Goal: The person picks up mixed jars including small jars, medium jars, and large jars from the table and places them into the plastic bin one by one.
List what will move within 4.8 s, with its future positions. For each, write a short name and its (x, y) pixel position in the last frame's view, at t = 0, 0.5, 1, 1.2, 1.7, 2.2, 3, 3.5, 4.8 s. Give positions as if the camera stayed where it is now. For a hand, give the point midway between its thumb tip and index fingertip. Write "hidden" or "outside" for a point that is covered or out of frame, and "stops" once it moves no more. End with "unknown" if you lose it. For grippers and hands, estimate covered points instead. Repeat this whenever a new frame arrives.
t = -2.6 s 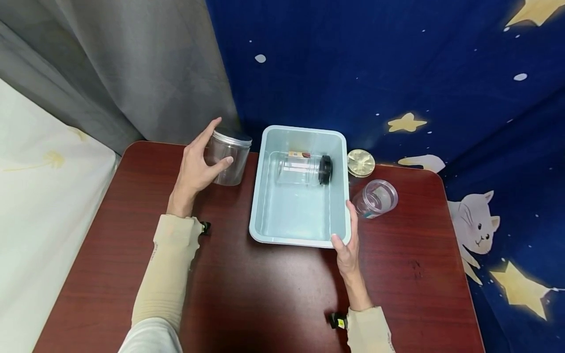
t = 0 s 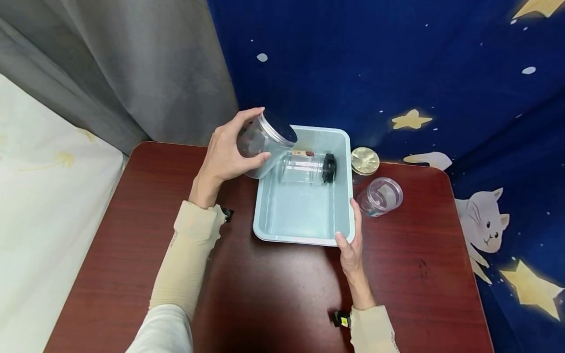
clear jar with silver lid: (266, 143) (274, 146) (281, 149) (284, 151) (291, 159) (293, 163) (298, 175) (302, 184) (303, 195)
left hand: (261, 132) (271, 133) (280, 138) (283, 140) (292, 151) (296, 155) (306, 173) (311, 184) (311, 197)

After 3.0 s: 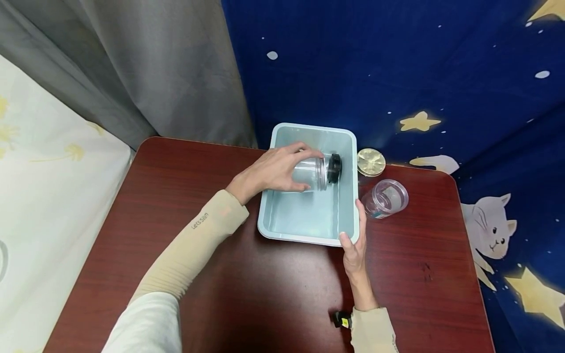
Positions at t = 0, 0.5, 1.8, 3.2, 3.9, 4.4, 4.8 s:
clear jar with silver lid: (305, 174) (308, 183) (308, 194) (307, 200) (304, 204) (303, 205) (303, 209)
left hand: (312, 173) (316, 184) (316, 196) (314, 201) (316, 202) (316, 197) (314, 193)

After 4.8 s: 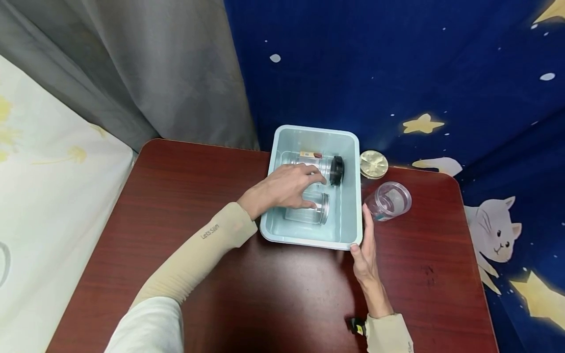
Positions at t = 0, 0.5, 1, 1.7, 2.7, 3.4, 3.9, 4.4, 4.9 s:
left hand: (316, 196) (308, 185) (299, 180) (287, 176) (276, 181) (273, 182) stops
right hand: (355, 225) (359, 227) (360, 228) (366, 228) (380, 218) (384, 212) (388, 207) stops

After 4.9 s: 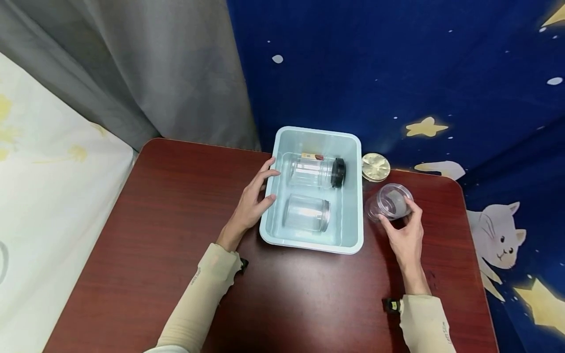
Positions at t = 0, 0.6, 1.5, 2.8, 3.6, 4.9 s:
clear jar with teal and white label: (390, 205) (393, 209) (394, 206) (398, 201) (392, 196) (378, 184)
right hand: (390, 208) (392, 209) (394, 204) (398, 199) (393, 191) (374, 183)

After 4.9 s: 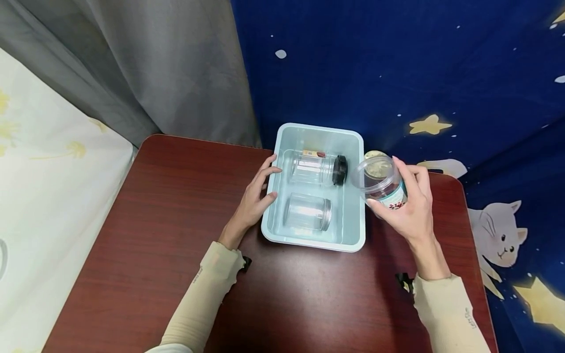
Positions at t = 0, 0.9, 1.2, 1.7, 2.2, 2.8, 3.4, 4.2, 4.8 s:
clear jar with teal and white label: (382, 182) (365, 176) (357, 175) (345, 176) (335, 174) (328, 176) (321, 177) (319, 181) (316, 184)
right hand: (377, 181) (361, 175) (353, 173) (339, 176) (327, 174) (321, 173) (313, 175) (307, 180) (302, 180)

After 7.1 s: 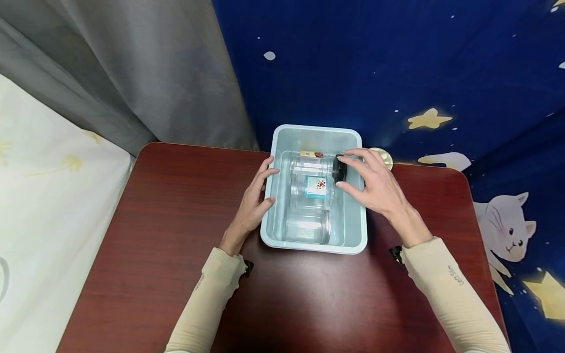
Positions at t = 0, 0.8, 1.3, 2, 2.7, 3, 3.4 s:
right hand: (334, 172) (356, 166) (361, 165) (372, 164) stops

